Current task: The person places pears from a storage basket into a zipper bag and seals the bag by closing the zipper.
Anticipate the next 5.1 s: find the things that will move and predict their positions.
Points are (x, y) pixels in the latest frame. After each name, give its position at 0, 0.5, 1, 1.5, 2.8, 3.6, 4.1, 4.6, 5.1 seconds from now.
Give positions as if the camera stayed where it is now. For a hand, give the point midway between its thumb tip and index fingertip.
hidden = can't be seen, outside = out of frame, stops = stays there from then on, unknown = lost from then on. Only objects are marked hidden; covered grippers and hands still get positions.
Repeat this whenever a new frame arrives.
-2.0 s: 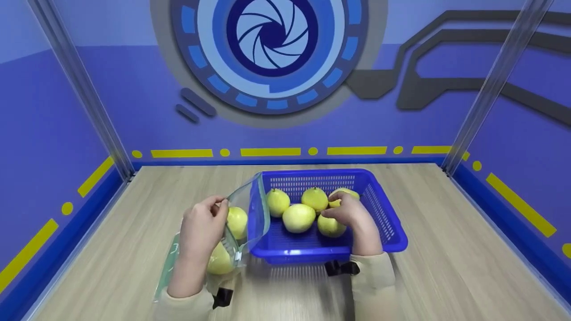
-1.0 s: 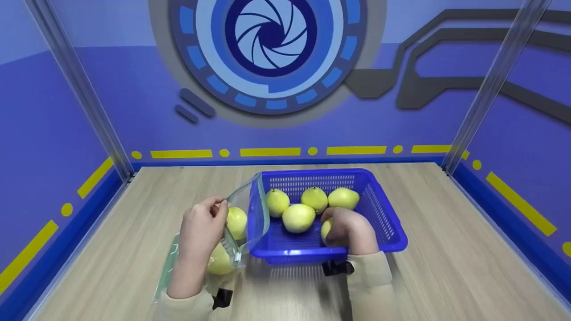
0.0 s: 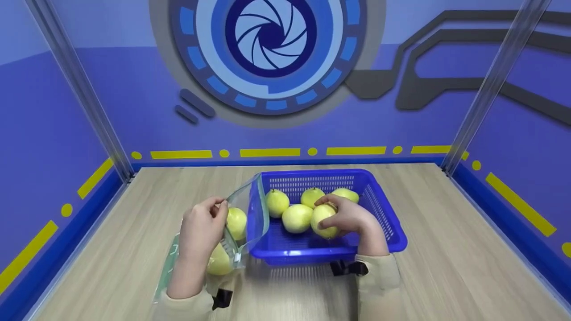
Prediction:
yellow pear: (326, 220) (323, 210) (321, 202) (312, 198) (262, 208) (235, 225) (225, 237) stops
right hand: (320, 219) (319, 207) (318, 197) (310, 194) (260, 204) (237, 222) (241, 217) (267, 217) (262, 221)

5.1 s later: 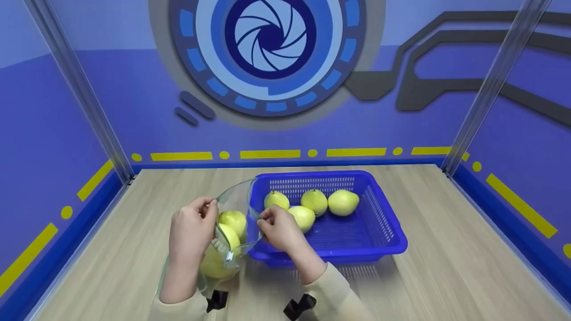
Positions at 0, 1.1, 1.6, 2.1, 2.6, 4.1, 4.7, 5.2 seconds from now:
clear zipper bag with green cartoon print: (220, 238) (163, 200) (195, 210) (200, 231) stops
left hand: (219, 205) (110, 128) (191, 158) (222, 180) (224, 190) stops
right hand: (263, 223) (213, 149) (250, 191) (276, 197) (304, 185) (337, 204) (339, 204) (341, 197)

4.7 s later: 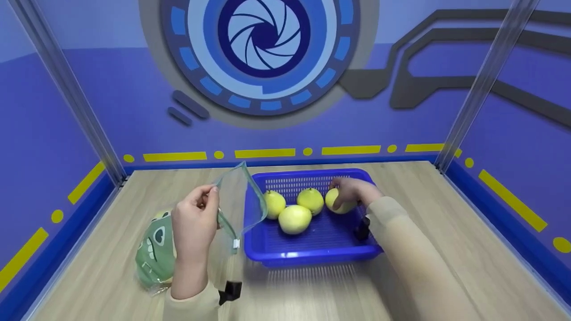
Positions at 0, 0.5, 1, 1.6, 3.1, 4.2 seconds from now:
yellow pear: (340, 201) (340, 193) (336, 185) (312, 178) (242, 200) (214, 246)
right hand: (335, 202) (337, 195) (331, 186) (310, 180) (241, 201) (237, 203)

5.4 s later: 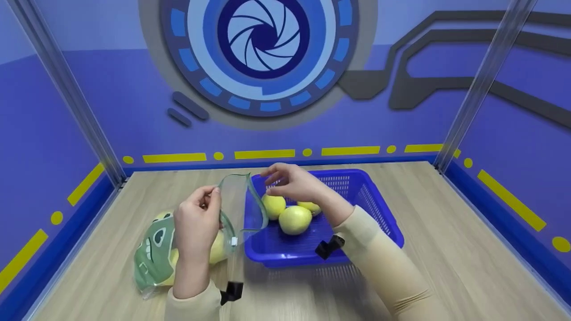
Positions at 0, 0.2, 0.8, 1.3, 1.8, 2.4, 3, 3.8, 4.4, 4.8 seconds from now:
yellow pear: (310, 203) (310, 203) (310, 203) (310, 203) (311, 202) (314, 205) (317, 204) (319, 193) (312, 186) (308, 182)
right hand: (267, 188) (272, 187) (290, 185) (304, 189) (310, 201) (311, 211) (314, 210) (318, 198) (310, 190) (306, 186)

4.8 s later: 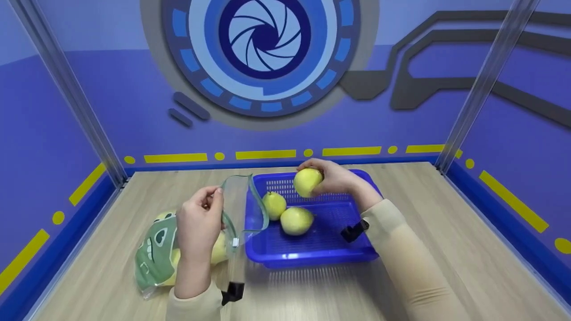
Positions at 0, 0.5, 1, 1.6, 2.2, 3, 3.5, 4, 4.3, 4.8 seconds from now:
yellow pear: (309, 183) (297, 183) (284, 187) (262, 199) (247, 208) (225, 217) stops
right hand: (307, 186) (297, 186) (283, 190) (262, 203) (246, 211) (250, 200) (259, 195) (267, 194) (272, 192) (283, 196)

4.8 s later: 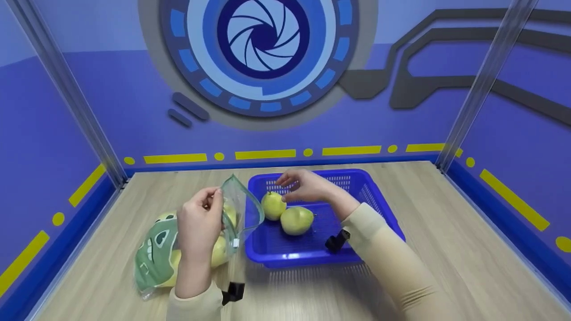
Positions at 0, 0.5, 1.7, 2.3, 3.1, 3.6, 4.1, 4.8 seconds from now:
yellow pear: (297, 220) (297, 220) (296, 220) (297, 219) (295, 209) (291, 200) (284, 194) (261, 196)
right hand: (282, 196) (292, 203) (293, 222) (294, 220) (292, 209) (288, 198) (281, 191) (262, 193)

